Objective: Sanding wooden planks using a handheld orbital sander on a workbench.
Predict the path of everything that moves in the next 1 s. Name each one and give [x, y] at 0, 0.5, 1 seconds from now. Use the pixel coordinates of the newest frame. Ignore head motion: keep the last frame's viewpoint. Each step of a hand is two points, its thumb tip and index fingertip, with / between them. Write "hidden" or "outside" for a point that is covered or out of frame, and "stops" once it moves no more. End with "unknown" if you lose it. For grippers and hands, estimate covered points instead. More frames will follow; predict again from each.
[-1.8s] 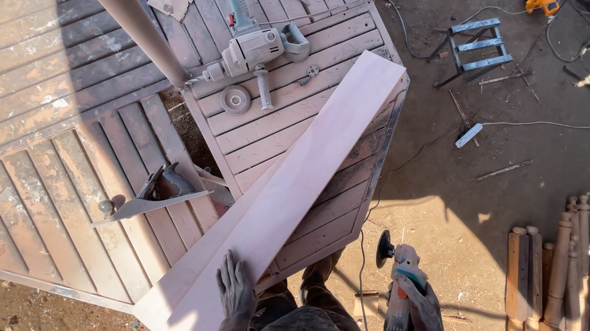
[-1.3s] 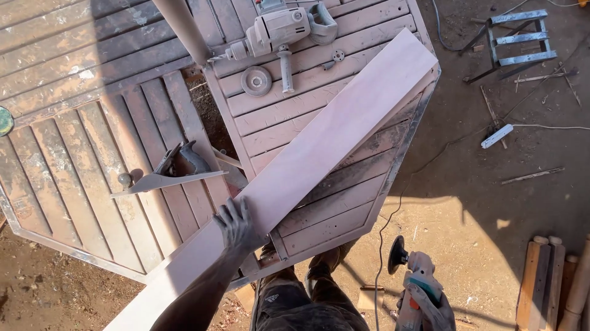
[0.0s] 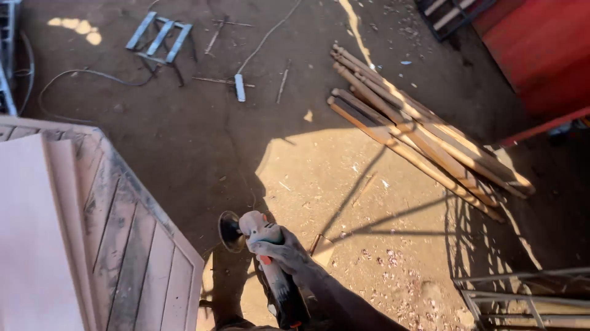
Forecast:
handheld sander with black disc: [267, 253] [353, 289] [294, 281]
right hand: [262, 246]/[265, 232] [349, 270]/[354, 265] [312, 323]/[293, 285]

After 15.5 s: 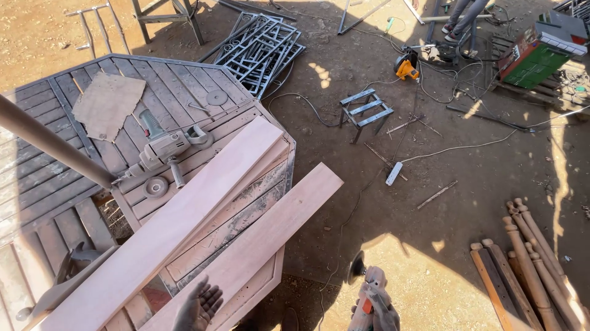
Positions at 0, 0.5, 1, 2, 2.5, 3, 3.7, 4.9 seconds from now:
handheld sander with black disc: [370, 292] [345, 282] [321, 271] outside [307, 278] [275, 248] [300, 216] [316, 184]
long pale smooth wooden plank: [166, 234] [165, 236] [159, 239] [156, 235] [143, 237] stops
long wooden plank with small knot: [235, 262] [235, 262] [235, 262] [235, 262] [211, 280] [189, 304] [209, 275] [217, 269]
left hand: [212, 278]/[218, 287] [145, 263]/[164, 270] [135, 254]/[146, 260] [185, 202]/[190, 210] [236, 304]/[218, 259] [220, 319]/[203, 278] [243, 283]/[196, 269] [243, 285]/[196, 274]

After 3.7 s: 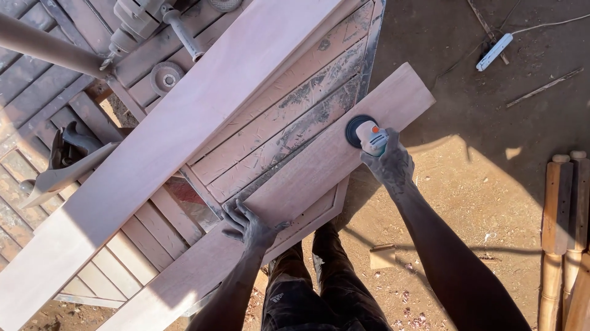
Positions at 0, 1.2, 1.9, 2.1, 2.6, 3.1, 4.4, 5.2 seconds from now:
handheld sander with black disc: [372, 140] [406, 92] [426, 69] [404, 94] [415, 108] [435, 77] [413, 132] [401, 102]
long wooden plank with small knot: [254, 216] [261, 204] [270, 202] [272, 201] stops
right hand: [356, 156]/[379, 135] [385, 110]/[412, 92] [408, 88]/[436, 67] [395, 109]/[423, 85] [406, 120]/[434, 96] [415, 97]/[445, 76] [404, 147]/[434, 129] [392, 123]/[417, 98]

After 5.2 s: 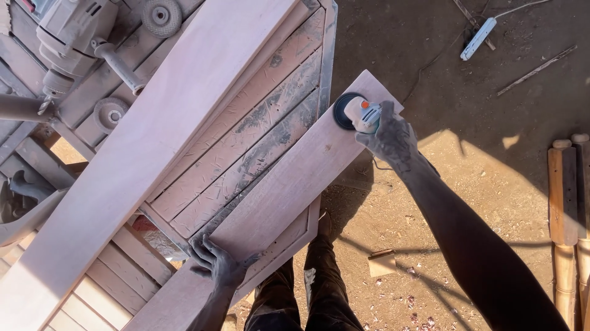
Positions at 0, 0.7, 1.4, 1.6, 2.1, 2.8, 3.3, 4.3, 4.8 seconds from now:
handheld sander with black disc: [363, 116] [379, 99] [400, 94] [365, 128] [390, 120] [397, 125] [367, 150] [320, 178] [326, 184]
long wooden plank with small knot: [240, 232] [239, 233] [237, 234] [240, 233] [239, 233] [237, 234] [237, 234] [228, 250] [226, 249]
right hand: [356, 139]/[380, 110] [365, 121]/[392, 96] [382, 114]/[416, 96] [356, 143]/[385, 121] [375, 136]/[407, 121] [375, 144]/[407, 128] [351, 173]/[375, 149] [319, 188]/[336, 164] [323, 194]/[343, 170]

